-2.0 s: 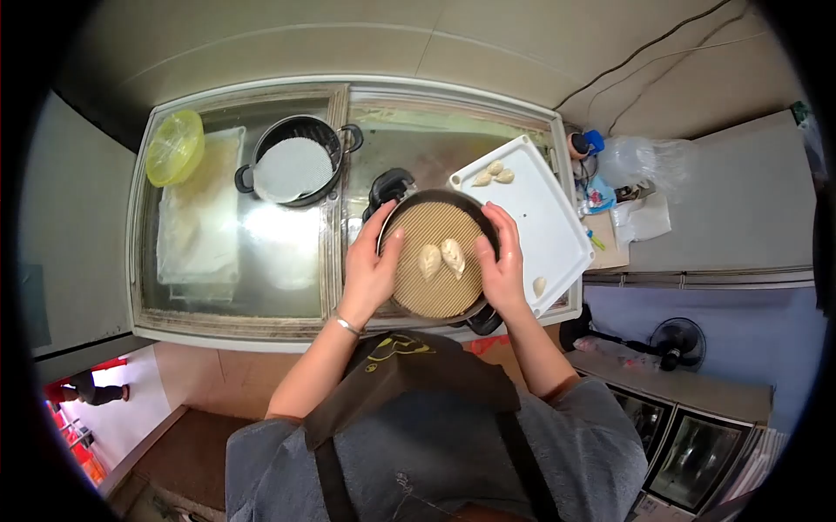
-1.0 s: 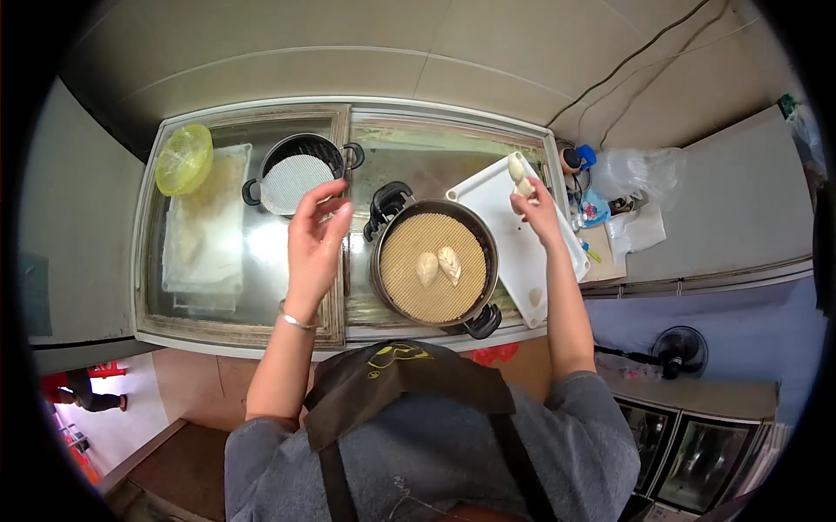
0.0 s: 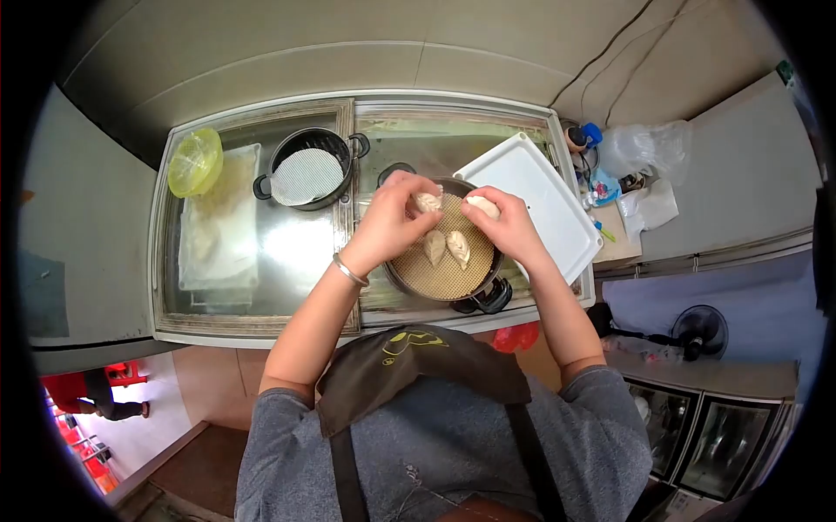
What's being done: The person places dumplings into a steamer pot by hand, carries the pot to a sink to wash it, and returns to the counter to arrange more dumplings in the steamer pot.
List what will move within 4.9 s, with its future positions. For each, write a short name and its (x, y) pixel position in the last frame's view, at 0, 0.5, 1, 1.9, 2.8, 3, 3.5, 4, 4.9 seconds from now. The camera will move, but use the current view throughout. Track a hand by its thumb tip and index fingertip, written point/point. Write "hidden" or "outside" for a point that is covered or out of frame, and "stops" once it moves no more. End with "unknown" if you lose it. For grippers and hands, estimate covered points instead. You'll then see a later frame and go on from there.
pleated dumpling: (434, 247) (434, 247) (434, 247) (438, 245) (417, 243) (413, 248) stops
pleated dumpling: (458, 247) (458, 247) (458, 247) (457, 237) (438, 243) stops
pleated dumpling: (482, 205) (467, 210) (454, 215) (459, 208) stops
pleated dumpling: hidden hidden hidden (481, 238) (460, 238) stops
pleated dumpling: hidden hidden hidden hidden hidden hidden (518, 220) (482, 235) (485, 239)
left hand: (438, 217)/(434, 197) (421, 232)/(428, 217) (425, 227)/(431, 210) (426, 266)/(427, 241) (415, 258)/(422, 231) (412, 262)/(412, 232) (417, 269)/(412, 238) (415, 267)/(408, 239) (357, 256)/(346, 228)
right hand: (470, 208)/(468, 199) (434, 210)/(428, 187) (469, 219)/(454, 205) (467, 248)/(477, 229) (545, 239)/(555, 230) (538, 276)/(551, 266) (524, 223)/(519, 196) (492, 235)/(489, 224) (568, 271)/(567, 272)

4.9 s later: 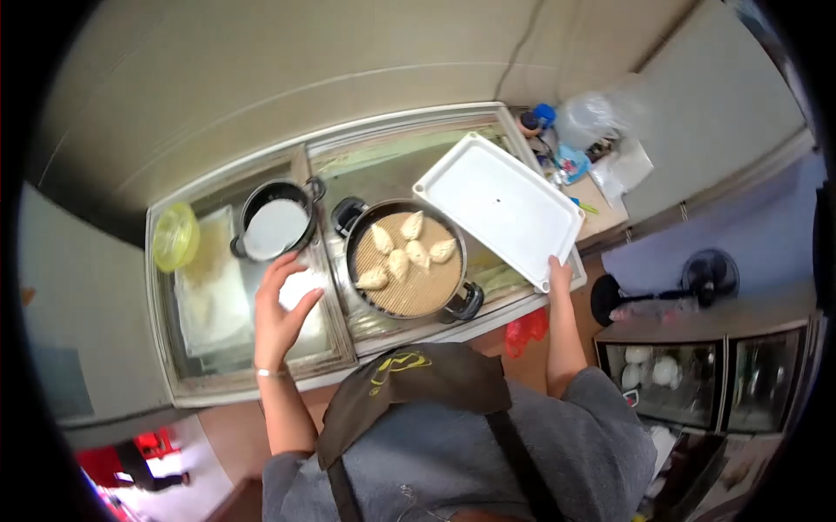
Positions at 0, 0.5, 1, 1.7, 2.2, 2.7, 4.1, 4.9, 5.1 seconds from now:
stacked black steamer pot: (406, 260) (406, 260) (406, 260) (406, 260) (406, 260) (406, 260) (404, 256) (267, 316) (254, 323)
white plastic tray: (499, 205) (609, 279) (618, 451) (667, 463) (668, 455) (663, 454) hidden hidden hidden
left hand: (319, 294)/(303, 271) (255, 283)/(256, 261) (379, 300)/(338, 262) (610, 390)/(600, 375) (608, 387)/(598, 373) (585, 412)/(576, 407) (345, 248)/(352, 242) (230, 348)/(233, 334) (226, 358)/(228, 344)
right hand: (549, 257)/(549, 257) (588, 350)/(584, 346) (585, 467)/(579, 464) (651, 466)/(651, 462) (653, 451)/(649, 449) (625, 435)/(623, 433) (459, 296)/(448, 281) (335, 307)/(326, 303) (314, 306)/(309, 304)

